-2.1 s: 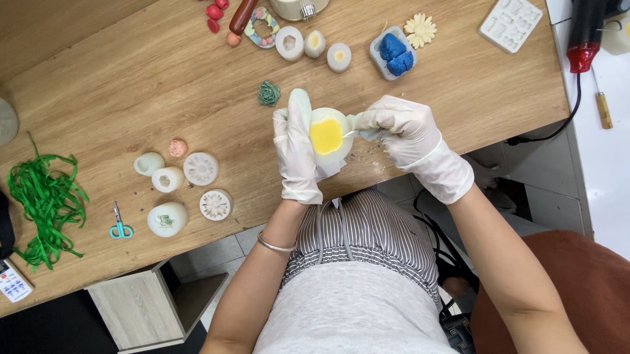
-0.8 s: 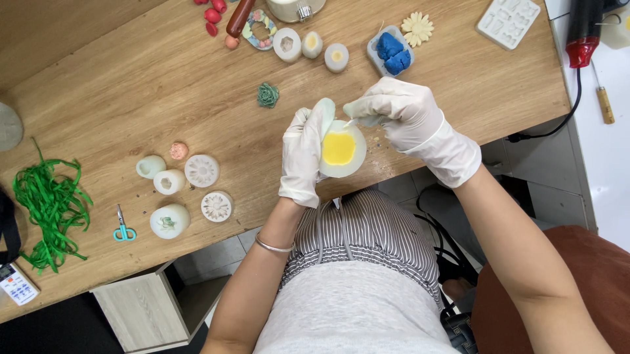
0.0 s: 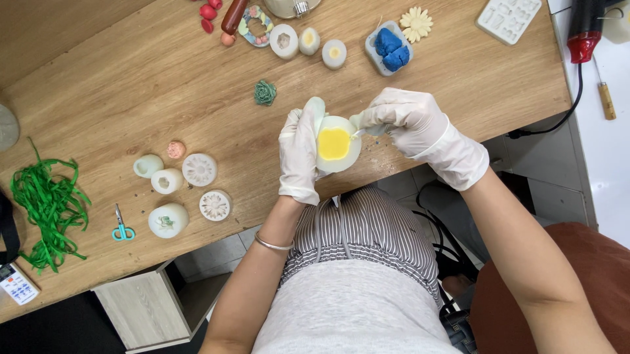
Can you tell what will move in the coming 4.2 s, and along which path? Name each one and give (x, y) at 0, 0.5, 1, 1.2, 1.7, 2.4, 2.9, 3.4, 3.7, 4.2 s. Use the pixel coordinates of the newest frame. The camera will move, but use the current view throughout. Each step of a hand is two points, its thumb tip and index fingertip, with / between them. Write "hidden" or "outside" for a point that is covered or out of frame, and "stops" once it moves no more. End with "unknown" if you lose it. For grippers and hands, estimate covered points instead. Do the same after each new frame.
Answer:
round silicone mold with yellow wax: (337, 144) (306, 129) (317, 140) (330, 137) (359, 126) (362, 125) (362, 128) (371, 132) (373, 136) (369, 143)
small white scraper shard: (357, 132) (391, 130) (420, 114) (435, 106) (376, 114) (366, 119) (355, 128) (387, 100) (371, 107) (350, 135)
left hand: (312, 106)/(319, 119) (272, 97)/(282, 94) (296, 112)/(314, 110) (307, 105)/(337, 115) (336, 121)/(333, 94) (333, 114)/(334, 92) (336, 113)/(331, 88) (369, 144)/(349, 95) (376, 150)/(353, 99) (374, 141)/(370, 106)
right hand: (387, 125)/(361, 121) (399, 137)/(394, 125) (413, 134)/(416, 128) (433, 114)/(438, 105) (383, 119)/(381, 112) (374, 123)/(371, 123) (366, 134)/(361, 127) (396, 104)/(391, 94) (383, 110)/(382, 102) (378, 137)/(363, 125)

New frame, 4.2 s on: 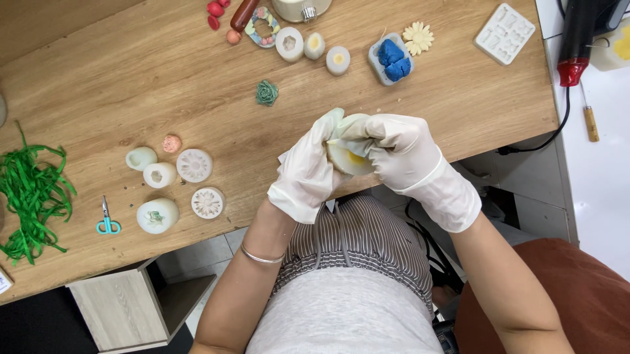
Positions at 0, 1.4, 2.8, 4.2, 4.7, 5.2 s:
round silicone mold with yellow wax: (352, 150) (328, 137) (347, 138) (340, 140) (332, 127) (312, 150)
small white scraper shard: (334, 143) (431, 132) (360, 132) hidden (390, 124) (336, 111)
left hand: (357, 148)/(352, 117) (305, 124)/(334, 118) (324, 127)/(335, 122) (312, 120)/(328, 127) (294, 115)/(340, 117) (279, 127)/(328, 127)
right hand: (360, 144)/(345, 133) (422, 133)/(425, 137) (365, 139)/(366, 142) (365, 174)/(356, 164) (403, 143)/(407, 139) (412, 121)/(413, 121)

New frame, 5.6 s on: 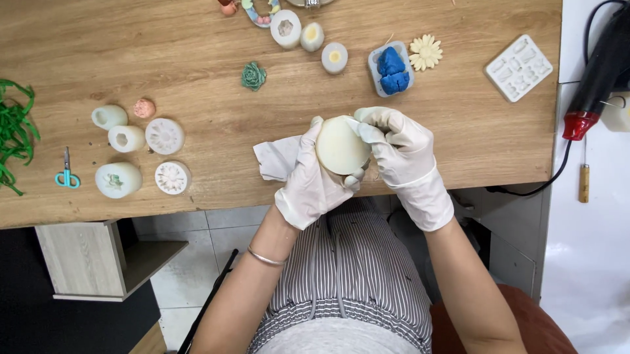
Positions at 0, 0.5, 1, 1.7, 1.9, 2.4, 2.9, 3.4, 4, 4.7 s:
round silicone mold with yellow wax: (343, 146) (340, 148) (344, 149) (329, 139) (327, 125) (287, 80) (318, 24) stops
small white scraper shard: (352, 125) (328, 152) (335, 165) (386, 160) (429, 193) (485, 180) stops
translucent flat flower mold: (164, 136) (164, 136) (164, 136) (164, 136) (164, 136) (164, 136) (164, 136) (284, 152) (290, 3) (326, 14)
white round daisy mold: (172, 177) (172, 177) (172, 177) (172, 177) (172, 177) (172, 177) (172, 177) (172, 177) (172, 177) (294, 202)
left hand: (316, 119)/(356, 130) (311, 119)/(350, 132) (316, 124)/(355, 139) (321, 129)/(332, 133) (341, 142)/(299, 108) (299, 95)/(249, 47) (310, 110)/(299, 67) (289, 152)/(290, 115) (310, 23)/outside (304, 204)/(311, 174)
right hand: (362, 127)/(364, 122) (347, 151)/(349, 142) (353, 160)/(355, 150) (403, 153)/(405, 146) (443, 179)/(446, 173) (467, 204)/(495, 185) (427, 215)/(424, 207) (401, 214)/(398, 206) (402, 227)/(401, 217) (408, 230)/(406, 222)

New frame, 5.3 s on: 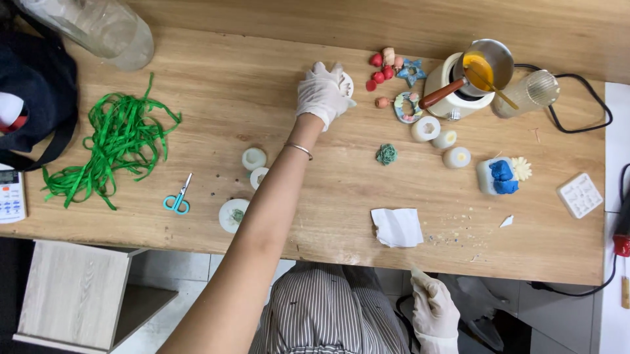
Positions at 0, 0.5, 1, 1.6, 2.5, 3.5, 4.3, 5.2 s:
white paper tissue: (397, 227) (397, 227) (397, 227) (397, 227) (397, 227) (397, 227) (397, 227) (325, 158)
white round daisy mold: (339, 87) (291, 72) stops
small pale green mold: (254, 158) (254, 158) (176, 125) (271, 89) stops
small white cup mold: (259, 178) (259, 178) (212, 147) (333, 102) stops
round mold with green residue: (234, 215) (234, 215) (234, 215) (234, 215) (219, 197) (228, 128) (258, 109) (258, 109)
green wax succulent: (386, 154) (386, 154) (386, 154) (386, 154) (386, 154) (352, 145) (366, 113) (366, 113)
left hand: (355, 105)/(337, 59) (216, 153)/(210, 132) (200, 134)/(179, 117) (209, 127)/(198, 113) (226, 202)/(190, 173) (249, 145)/(211, 118) (245, 169)/(230, 146) (243, 230)/(243, 215)
right hand: (417, 286)/(417, 276) (311, 230)/(318, 205) (243, 158)/(254, 145) (286, 143)/(290, 128) (212, 200)/(205, 187) (342, 156)/(342, 146) (369, 165)/(383, 138) (314, 177)/(312, 161)

